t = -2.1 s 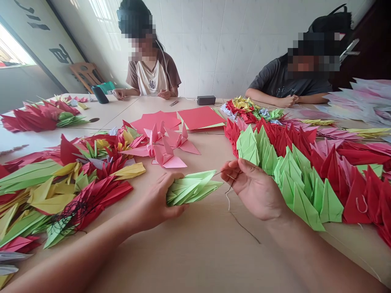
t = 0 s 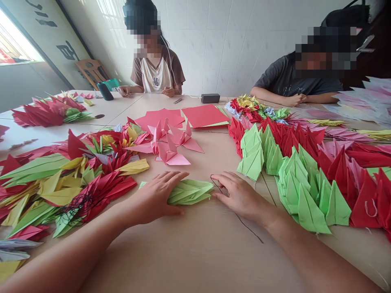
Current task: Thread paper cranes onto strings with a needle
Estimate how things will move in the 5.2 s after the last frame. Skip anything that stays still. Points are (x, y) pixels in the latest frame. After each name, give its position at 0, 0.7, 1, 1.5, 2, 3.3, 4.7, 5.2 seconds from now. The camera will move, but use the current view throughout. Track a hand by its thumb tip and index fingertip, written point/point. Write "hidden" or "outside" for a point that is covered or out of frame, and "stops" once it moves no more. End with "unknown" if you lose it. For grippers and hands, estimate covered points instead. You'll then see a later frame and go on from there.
short black string: (215, 181) (208, 183) (204, 185) (211, 176) (219, 180) hidden (226, 185) (225, 187)
left hand: (182, 208)/(188, 176) (175, 208)/(175, 178) (186, 213)/(186, 180) (195, 207)/(196, 185) (185, 199)/(187, 182) (187, 197)/(188, 180) (188, 204)/(192, 183) (187, 200)/(189, 179)
right hand: (215, 192)/(209, 182) (214, 192)/(198, 187) (214, 192)/(198, 187) (218, 187)/(205, 181) (224, 181)/(222, 186) (214, 190)/(207, 181) unknown

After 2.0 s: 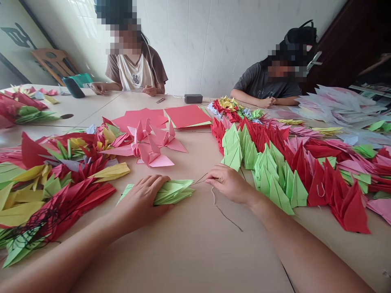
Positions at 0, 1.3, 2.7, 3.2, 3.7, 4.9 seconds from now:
short black string: (202, 179) hidden (209, 183) (209, 185) (201, 181) hidden
left hand: (169, 201)/(171, 185) (171, 200)/(172, 181) (173, 206)/(176, 184) (172, 202)/(173, 181) (168, 200)/(172, 179) (170, 214)/(166, 181)
right hand: (207, 179)/(205, 185) (197, 190)/(191, 181) unknown

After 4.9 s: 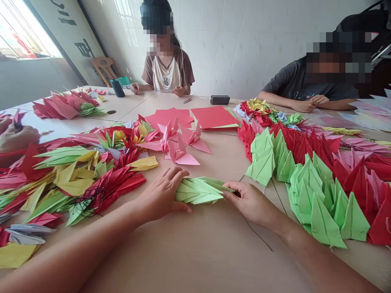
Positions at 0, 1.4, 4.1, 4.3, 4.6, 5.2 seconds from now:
stack of green paper cranes: (199, 190) (199, 191) (192, 193) (193, 193) (201, 204) (198, 201)
left hand: (193, 211)/(190, 177) (187, 196)/(191, 172) (183, 188)/(186, 190) (184, 189)/(188, 190) (192, 202)/(199, 199) (179, 205)/(193, 187)

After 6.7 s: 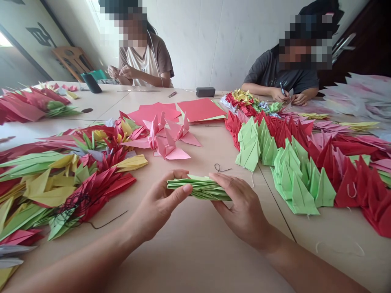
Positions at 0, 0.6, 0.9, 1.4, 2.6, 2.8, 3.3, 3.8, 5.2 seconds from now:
stack of green paper cranes: (200, 188) (193, 182) (190, 178) (177, 169) (116, 141) (189, 181) (205, 187) (223, 184) (222, 176)
short black string: (219, 169) (219, 169) (218, 186) (217, 220) (174, 174) (174, 174) (174, 174) (195, 205) (178, 210)
left hand: (192, 181)/(191, 178) (201, 192)/(210, 184) (194, 182)/(203, 178) (175, 167)/(181, 166) (130, 147)/(133, 136) (190, 180)/(194, 179) (210, 195)/(211, 189) (209, 210)/(201, 226) (158, 218)/(156, 206)
right hand: (214, 190)/(208, 178) (206, 196)/(202, 186) (206, 202)/(205, 174) (202, 202)/(200, 212) (255, 152)/(246, 158) (227, 194)/(210, 174) (208, 194)/(205, 193) (228, 173)/(223, 176) (226, 188)/(228, 193)

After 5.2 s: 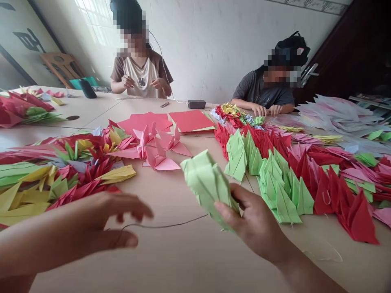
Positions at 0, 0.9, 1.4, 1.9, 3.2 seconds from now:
stack of green paper cranes: (211, 187) (192, 221) (184, 209) (171, 243) (252, 170)
left hand: (144, 236)/(142, 222) (181, 219)/(188, 215) (185, 216)/(181, 200) (184, 213)/(191, 212) (204, 258)/(209, 239)
right hand: (215, 200)/(217, 206) (191, 225)/(188, 204) (195, 213)/(192, 209) (191, 234)/(179, 236) (252, 154)/(253, 150)

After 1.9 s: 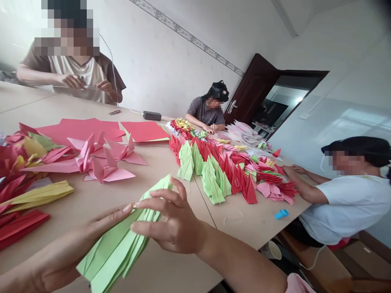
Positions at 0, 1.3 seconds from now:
stack of green paper cranes: (127, 236) (196, 173)
left hand: (140, 204)/(146, 210) (157, 241)/(163, 232)
right hand: (146, 223)/(134, 231) (195, 160)/(196, 157)

